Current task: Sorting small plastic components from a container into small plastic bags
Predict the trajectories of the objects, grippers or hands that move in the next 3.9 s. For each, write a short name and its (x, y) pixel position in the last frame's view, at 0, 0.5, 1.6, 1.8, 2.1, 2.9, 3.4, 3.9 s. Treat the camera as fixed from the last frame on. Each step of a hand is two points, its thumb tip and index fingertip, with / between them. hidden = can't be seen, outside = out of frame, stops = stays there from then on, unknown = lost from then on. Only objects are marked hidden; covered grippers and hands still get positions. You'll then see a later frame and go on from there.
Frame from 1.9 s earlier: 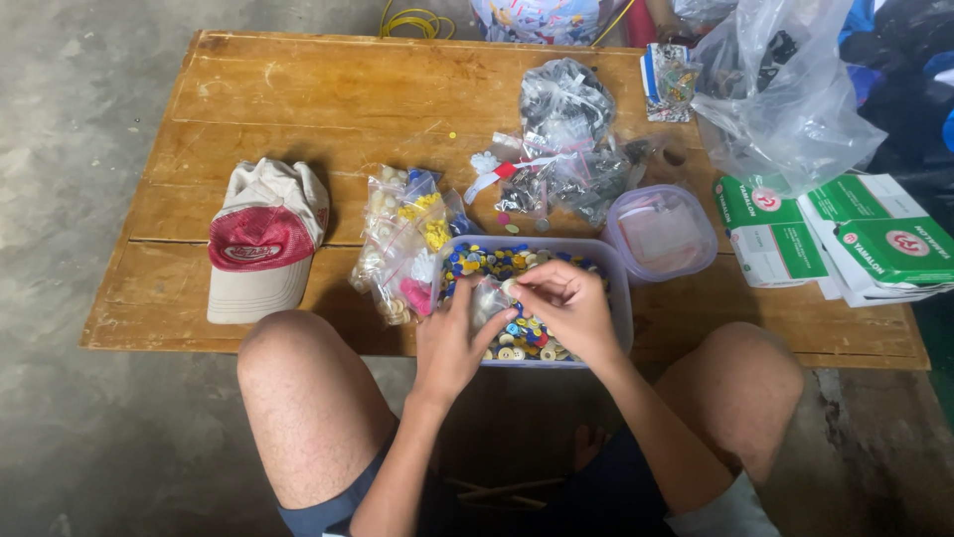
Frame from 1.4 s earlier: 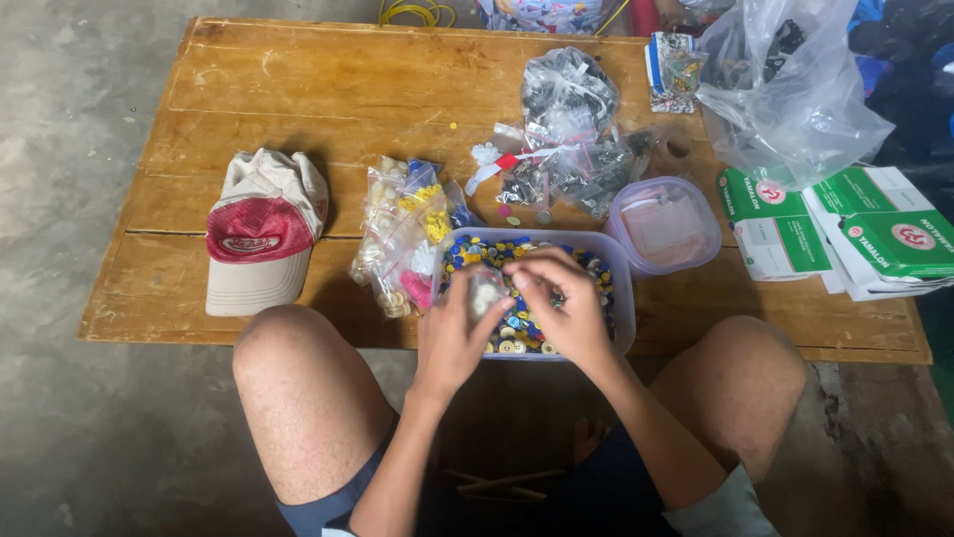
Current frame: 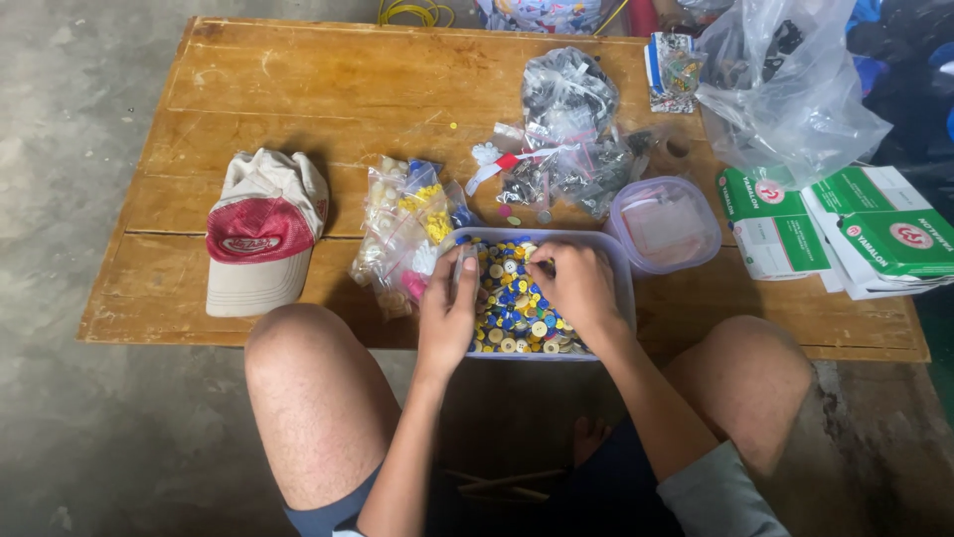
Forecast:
small zip bag of white buttons: (461, 273) (471, 271) (490, 297) (493, 292) (481, 284) (471, 282) (477, 285) (492, 290)
white button: hidden (515, 263) (512, 285) hidden hidden hidden hidden hidden
left hand: (464, 260)/(468, 249) (488, 263)/(481, 250) (516, 311)/(503, 264) (516, 302)/(499, 259) (503, 282)/(481, 251) (488, 275)/(473, 243) (498, 278)/(480, 246) (516, 291)/(494, 254)
right hand: (530, 267)/(529, 260) (517, 273)/(508, 259) (514, 287)/(508, 280) (522, 264)/(512, 253) (529, 259)/(531, 252) (524, 259)/(523, 255) (528, 260)/(531, 259) (537, 265)/(545, 250)

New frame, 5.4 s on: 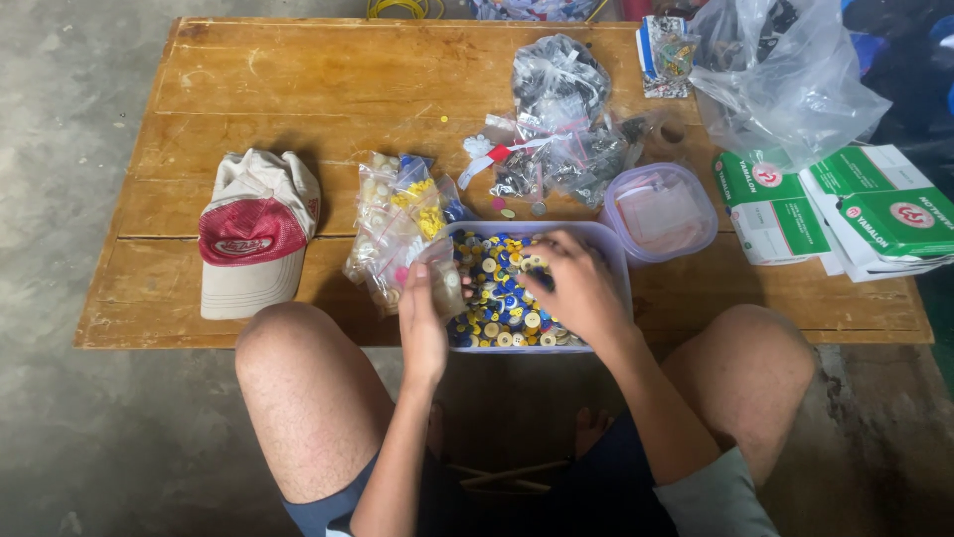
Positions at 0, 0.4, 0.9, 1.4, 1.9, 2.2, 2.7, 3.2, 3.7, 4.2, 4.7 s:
small zip bag of white buttons: (444, 279) (427, 278) (424, 281) (434, 277) (449, 267) (453, 269) (474, 282) (465, 270) (450, 269) (434, 267) (438, 270)
small pale button: hidden hidden hidden hidden hidden (483, 286) (520, 246) (518, 244) hidden hidden hidden
left hand: (420, 273)/(443, 252) (407, 262)/(414, 245) (400, 267)/(421, 249) (418, 266)/(429, 236) (444, 263)/(444, 234) (445, 263)/(449, 233) (498, 282)/(483, 244) (482, 277)/(471, 242) (472, 273)/(456, 252) (436, 262)/(418, 236) (441, 263)/(420, 238)
right hand: (528, 274)/(521, 257) (472, 337)/(464, 289) (500, 297)/(485, 282) (521, 296)/(503, 281) (479, 315)/(477, 305) (488, 288)/(481, 281) (521, 258)/(516, 253) (521, 255)/(520, 245) (548, 284)/(557, 279) (485, 303)/(474, 290) (475, 319)/(463, 309)

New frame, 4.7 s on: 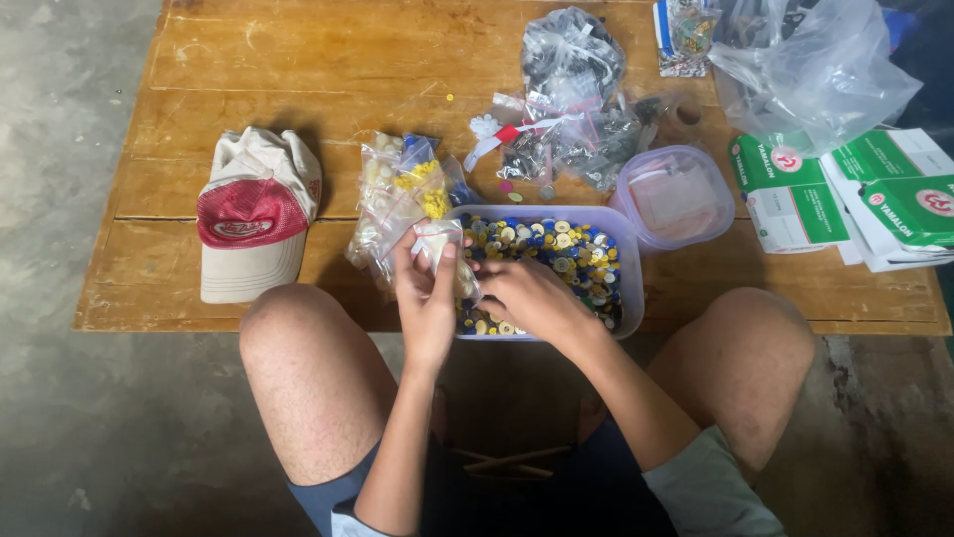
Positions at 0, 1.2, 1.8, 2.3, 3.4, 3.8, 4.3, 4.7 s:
small zip bag of white buttons: (444, 255) (492, 264) (450, 274) (453, 267) (491, 285) (488, 290) (486, 291) (470, 269)
left hand: (448, 248)/(426, 222) (502, 267)/(493, 226) (442, 253)/(453, 220) (460, 255)/(459, 245) (489, 265)/(506, 255) (487, 264)/(510, 272) (484, 262)/(506, 263) (478, 256)/(487, 248)
right hand: (482, 306)/(469, 296) (532, 241)/(513, 217) (525, 289)/(515, 270) (493, 303)/(490, 283) (508, 258)/(498, 264) (502, 279)/(492, 274) (497, 285)/(486, 270) (506, 286)/(514, 298)

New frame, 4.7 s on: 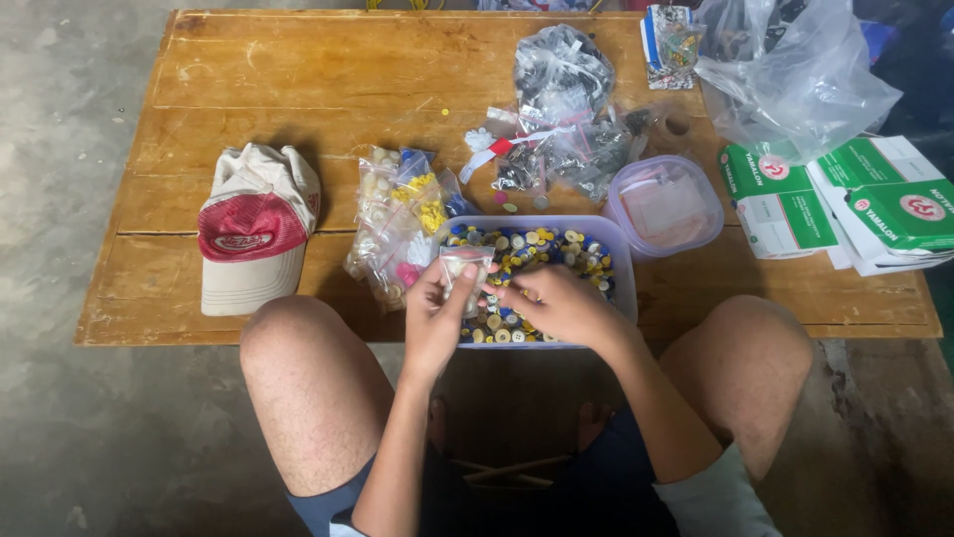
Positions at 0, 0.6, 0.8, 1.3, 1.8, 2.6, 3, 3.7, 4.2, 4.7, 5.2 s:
small zip bag of white buttons: (465, 277) (455, 279) (458, 282) (451, 275) (456, 275) (455, 267) (471, 269) (482, 283) (483, 297) (480, 286) (477, 291)
white button: hidden hidden hidden hidden hidden hidden (507, 246) (498, 268) hidden hidden hidden
left hand: (473, 265)/(482, 257) (441, 255)/(464, 254) (445, 258)/(468, 265) (427, 256)/(456, 241) (428, 257)/(459, 243) (444, 262)/(452, 219) (462, 266)/(469, 227) (506, 287)/(489, 250) (470, 268)/(496, 268) (505, 297)/(505, 263) (491, 281)/(492, 268)
right hand: (501, 294)/(509, 306) (490, 319)/(490, 302) (498, 299)/(496, 292) (497, 283)/(484, 288) (490, 280)/(479, 276) (490, 286)/(490, 283) (516, 255)/(513, 236) (507, 267)/(496, 260) (499, 282)/(482, 266) (503, 274)/(491, 272) (505, 275)/(504, 269)

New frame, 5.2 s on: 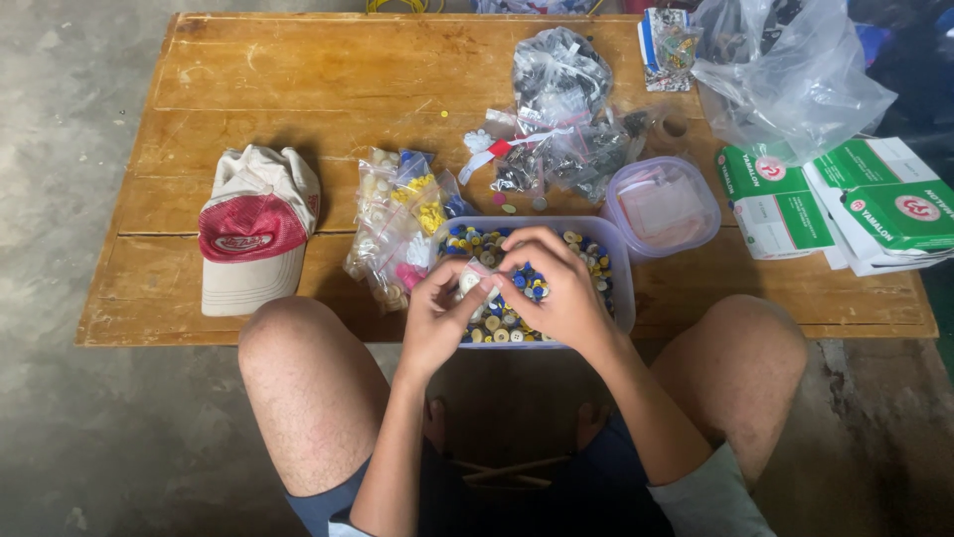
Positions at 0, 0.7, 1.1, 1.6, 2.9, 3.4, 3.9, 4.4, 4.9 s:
small zip bag of white buttons: (474, 291) (474, 285) (457, 283) (407, 288) (400, 299) stops
small empty clear zip bag: hidden hidden hidden hidden (644, 213) (492, 280) (482, 308) (506, 298) (479, 310)
left hand: (489, 281)/(489, 268) (462, 267)/(473, 265) (440, 265)/(446, 259) (387, 270)/(392, 269) (525, 314)/(508, 299) (502, 287)/(485, 237) (453, 269)/(464, 235) (477, 281)/(483, 282) (474, 274)/(496, 271)
right hand: (502, 276)/(501, 270) (499, 269)/(491, 271) (498, 270)/(490, 273) (508, 256)/(500, 264) (611, 214)/(623, 211) (520, 266)/(512, 265) (502, 281)/(492, 271) (499, 283)/(489, 277) (500, 292)/(497, 284)

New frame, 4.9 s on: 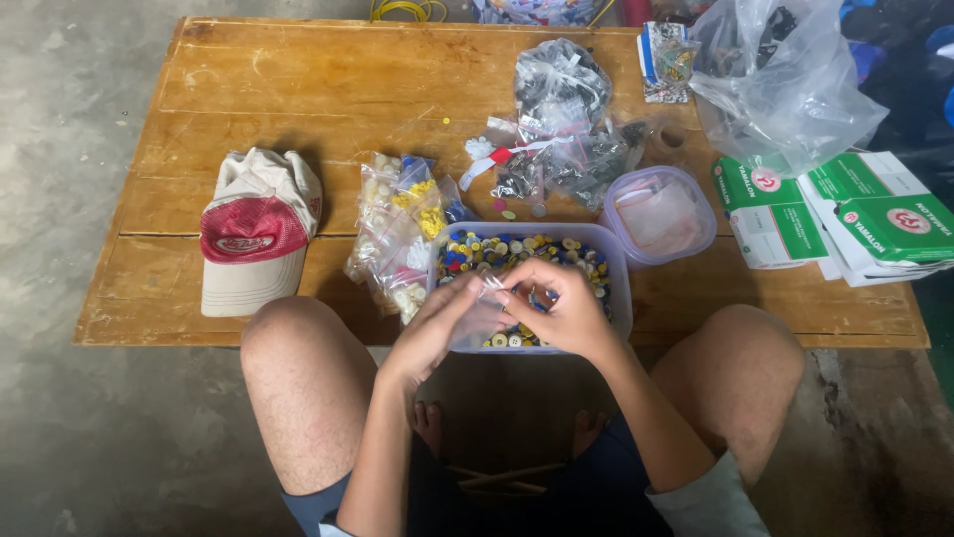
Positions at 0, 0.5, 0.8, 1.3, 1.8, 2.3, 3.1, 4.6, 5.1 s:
small empty clear zip bag: (480, 313) (478, 298) (477, 292) (494, 275) (478, 278) (483, 278) (489, 286) (483, 287) (475, 288)
left hand: (476, 278)/(497, 276) (507, 301)/(504, 258) (502, 292)/(501, 254) (512, 294)/(506, 243) (510, 285)/(500, 254) (508, 280)/(493, 249) (515, 300)/(503, 264) (512, 283)/(515, 271) (505, 281)/(510, 273)
right hand: (501, 296)/(498, 288) (508, 299)/(505, 297) (513, 297)/(497, 277) (518, 289)/(507, 258) (565, 288)/(572, 258) (536, 279)/(528, 260) (542, 269)/(532, 253) (524, 285)/(518, 275) (540, 258)/(523, 247)

